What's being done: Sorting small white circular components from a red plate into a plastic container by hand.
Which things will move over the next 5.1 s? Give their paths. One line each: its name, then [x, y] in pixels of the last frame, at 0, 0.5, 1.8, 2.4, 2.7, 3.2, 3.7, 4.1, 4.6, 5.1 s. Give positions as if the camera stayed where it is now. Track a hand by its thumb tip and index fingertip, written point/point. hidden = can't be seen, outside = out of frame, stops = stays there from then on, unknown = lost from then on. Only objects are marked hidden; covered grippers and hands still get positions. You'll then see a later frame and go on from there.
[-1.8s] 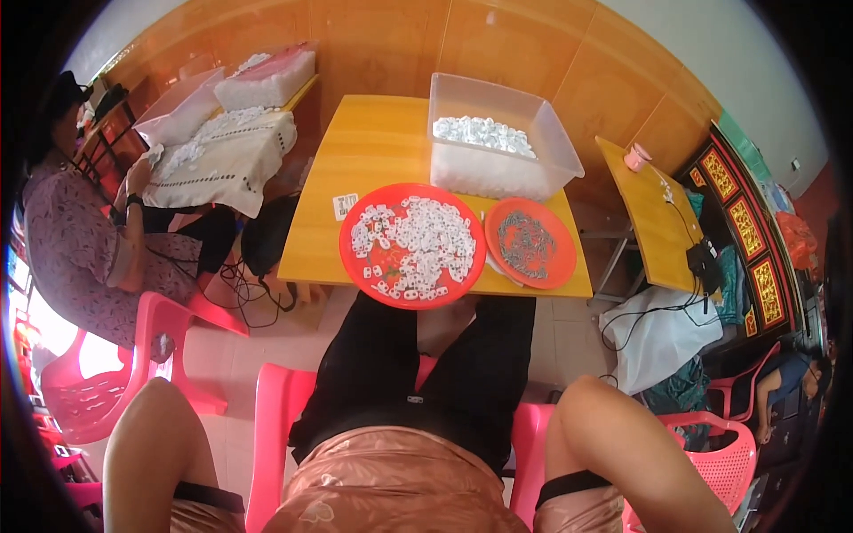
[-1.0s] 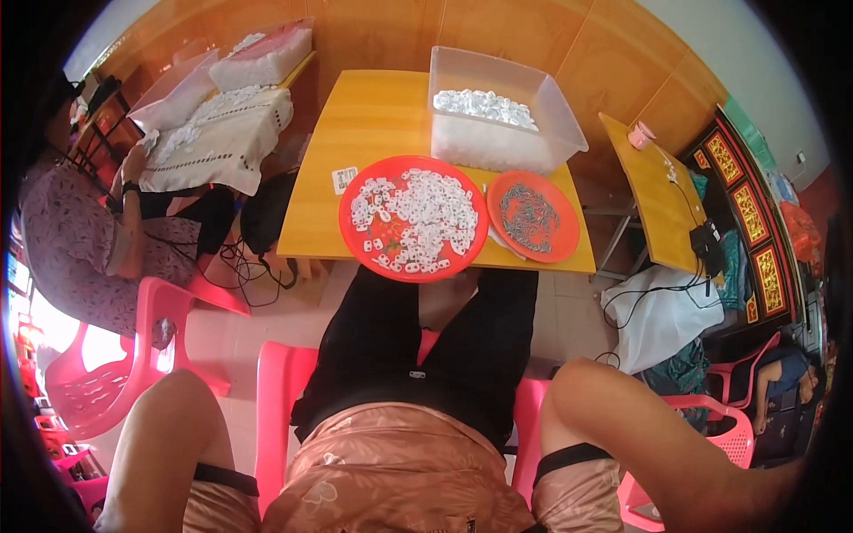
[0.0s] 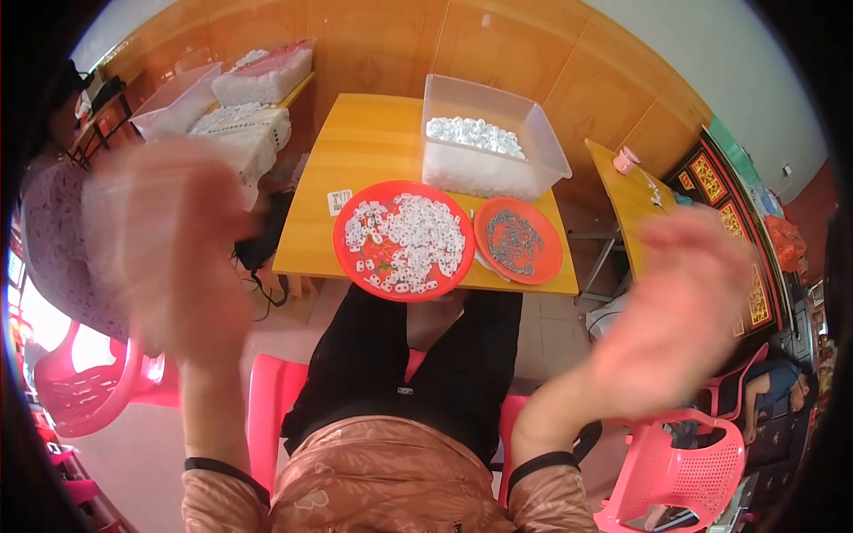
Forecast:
small white plastic base piece: hidden hidden [375, 270] [373, 269] [376, 269] [389, 282] [393, 295] [388, 275] stops
left hand: [228, 200]/[226, 162] [405, 254]/[400, 250] [367, 268]/[370, 264] [366, 269]/[368, 266] [372, 272]/[374, 266] [392, 295]/[397, 275] [392, 295]/[398, 286] [385, 285]/[389, 279] [385, 283]/[388, 279] [388, 282]/[393, 273]
right hand: [738, 302]/[703, 227] [460, 243]/[461, 244] [442, 244]/[436, 238] [428, 233]/[426, 233] [421, 236]/[419, 234] [434, 214]/[436, 216] [479, 204]/[478, 200] [448, 229]/[449, 228] [436, 237]/[431, 238] [434, 239]/[431, 239]

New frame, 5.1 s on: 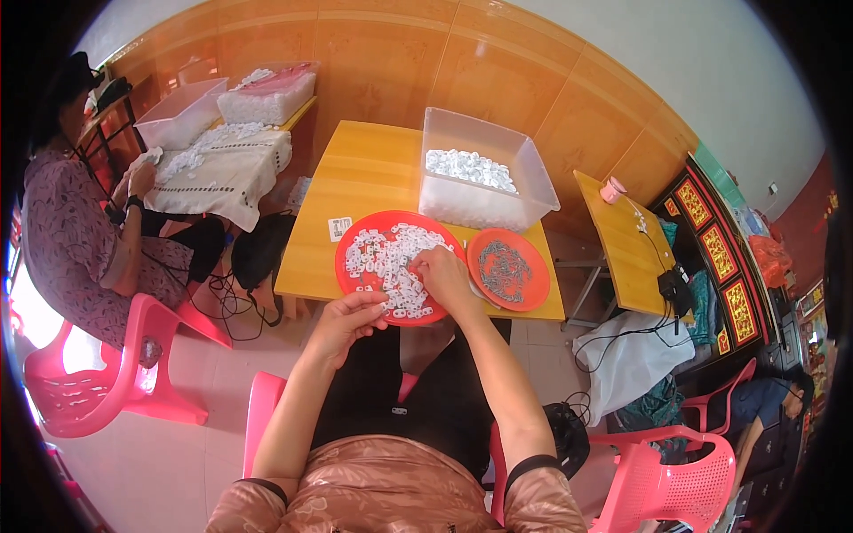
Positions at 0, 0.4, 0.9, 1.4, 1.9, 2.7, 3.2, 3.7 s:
left hand: [382, 307]/[387, 299] [377, 302]/[381, 293] [372, 300]/[377, 291] [372, 299]/[373, 289] [366, 300]/[369, 290] [374, 300]/[377, 289] [387, 307]/[391, 295] [384, 308]/[390, 295]
right hand: [426, 265]/[422, 265] [424, 264]/[418, 266] [419, 266]/[419, 268] [418, 268]/[416, 270] [423, 258]/[426, 257] [402, 278]/[410, 276] [406, 311]/[403, 301] [407, 314]/[408, 292]

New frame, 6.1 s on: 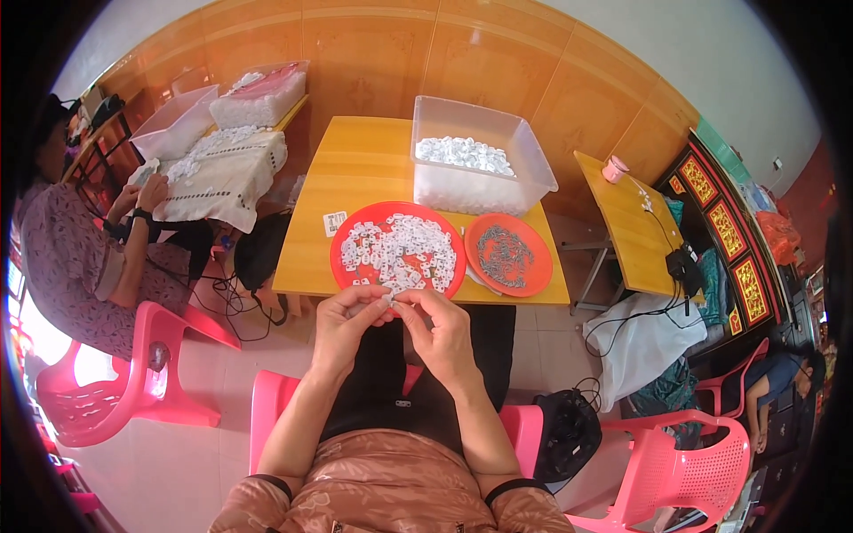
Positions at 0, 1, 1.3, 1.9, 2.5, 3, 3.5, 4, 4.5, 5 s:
small white plastic base piece: [388, 298] [399, 298] [372, 285] [362, 284] [364, 285] [374, 286] [379, 290] [375, 291] [379, 294] [392, 293]
left hand: [387, 301]/[390, 291] [396, 304]/[400, 296] [370, 292]/[371, 284] [356, 285]/[356, 280] [358, 287]/[359, 280] [372, 289]/[371, 280] [375, 293]/[379, 284] [373, 295]/[374, 284] [378, 298]/[376, 286] [388, 301]/[383, 289]
right hand: [407, 306]/[409, 295] [410, 304]/[410, 302] [410, 269]/[408, 265] [420, 258]/[409, 248] [389, 265]/[393, 259] [398, 294]/[399, 285] [409, 288]/[402, 270] [407, 290]/[407, 274] [407, 296]/[406, 281] [407, 300]/[407, 286]

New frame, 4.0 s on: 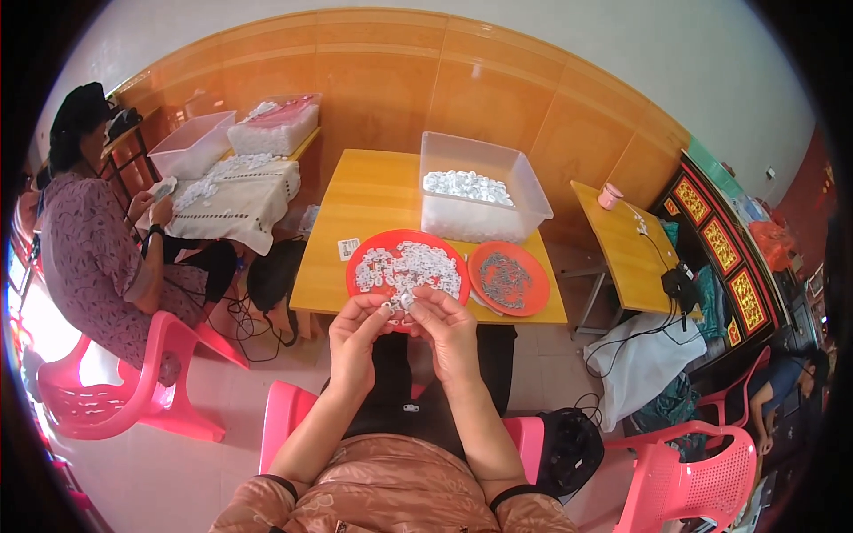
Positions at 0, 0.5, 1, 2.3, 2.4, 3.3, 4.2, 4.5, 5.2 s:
small white plastic base piece: [389, 306] [393, 309] [405, 309] [411, 325] [411, 326] [410, 334] [404, 324] [406, 322] hidden
small white plastic cap piece: [407, 300] [408, 304] [408, 307] [413, 323] [412, 324] [410, 333] [404, 324] [407, 322] hidden
left hand: [388, 310]/[388, 300] [392, 313]/[391, 302] [400, 316]/[397, 305] [411, 330]/[425, 315] [409, 329]/[424, 316] [403, 333]/[428, 323] [391, 319]/[417, 311] [403, 323]/[423, 311] [368, 297]/[374, 289]
right hand: [418, 306]/[418, 292] [418, 312]/[417, 299] [418, 315]/[418, 303] [424, 322]/[411, 332] [425, 322]/[410, 332] [405, 344]/[414, 331] [405, 336]/[409, 328] [419, 325]/[405, 337] [420, 316]/[420, 331]

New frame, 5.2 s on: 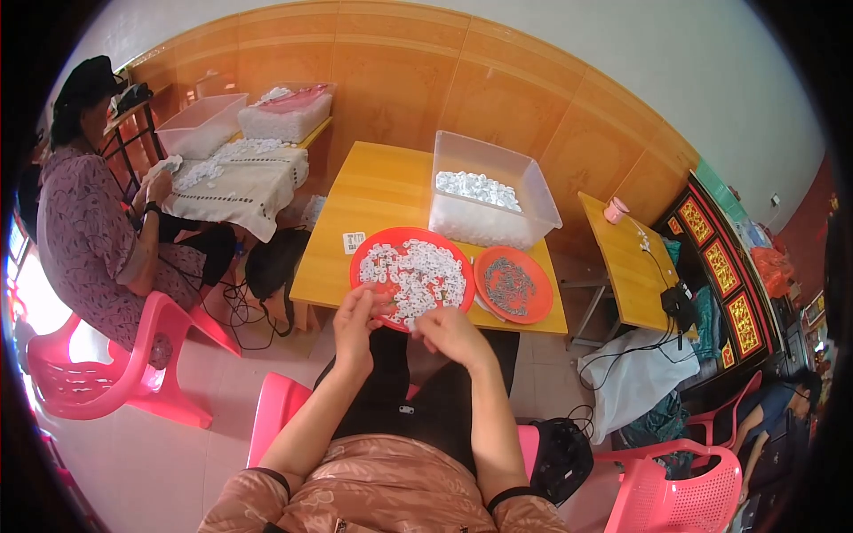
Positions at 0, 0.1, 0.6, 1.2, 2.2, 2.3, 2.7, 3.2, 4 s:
left hand: [372, 294]/[379, 286] [366, 293]/[371, 288] [383, 302]/[382, 293] [386, 306]/[383, 294] [388, 308]/[384, 295] [388, 309]/[385, 296] [411, 321]/[413, 311] [254, 490]/[256, 484] [354, 313]/[349, 307]
right hand: [424, 317]/[422, 332] [447, 272]/[437, 287] [433, 268]/[427, 267] [439, 277]/[439, 278] [419, 279]/[425, 280] [418, 279]/[424, 279] [437, 304]/[442, 305] [456, 308]/[452, 301] [455, 309]/[449, 302]

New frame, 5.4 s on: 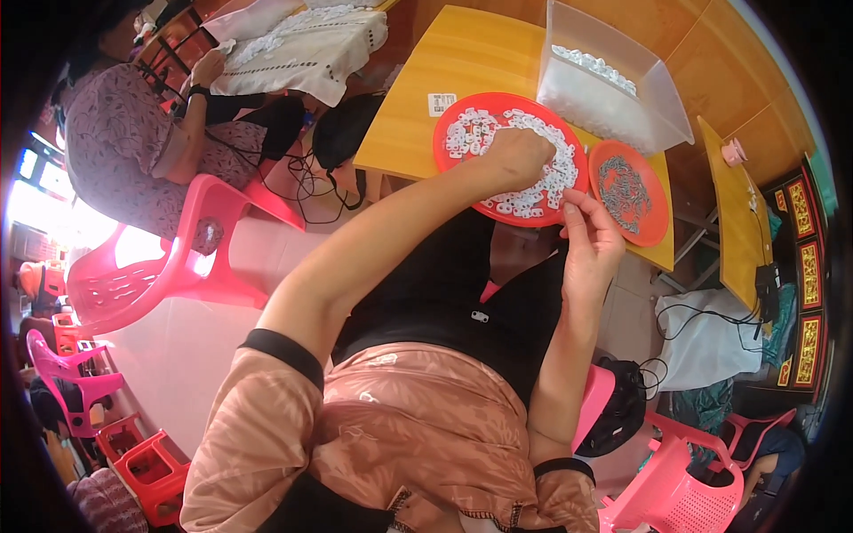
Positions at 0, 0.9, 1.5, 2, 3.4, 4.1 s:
left hand: [540, 169]/[538, 161] [361, 309]/[366, 284] [351, 324]/[397, 292] [531, 161]/[519, 153] [490, 308]/[493, 306] [521, 172]/[529, 164]
right hand: [573, 202]/[570, 191] [571, 208]/[567, 197] [581, 206]/[578, 195] [591, 209]/[589, 199] [587, 208]/[584, 197] [576, 207]/[574, 196]

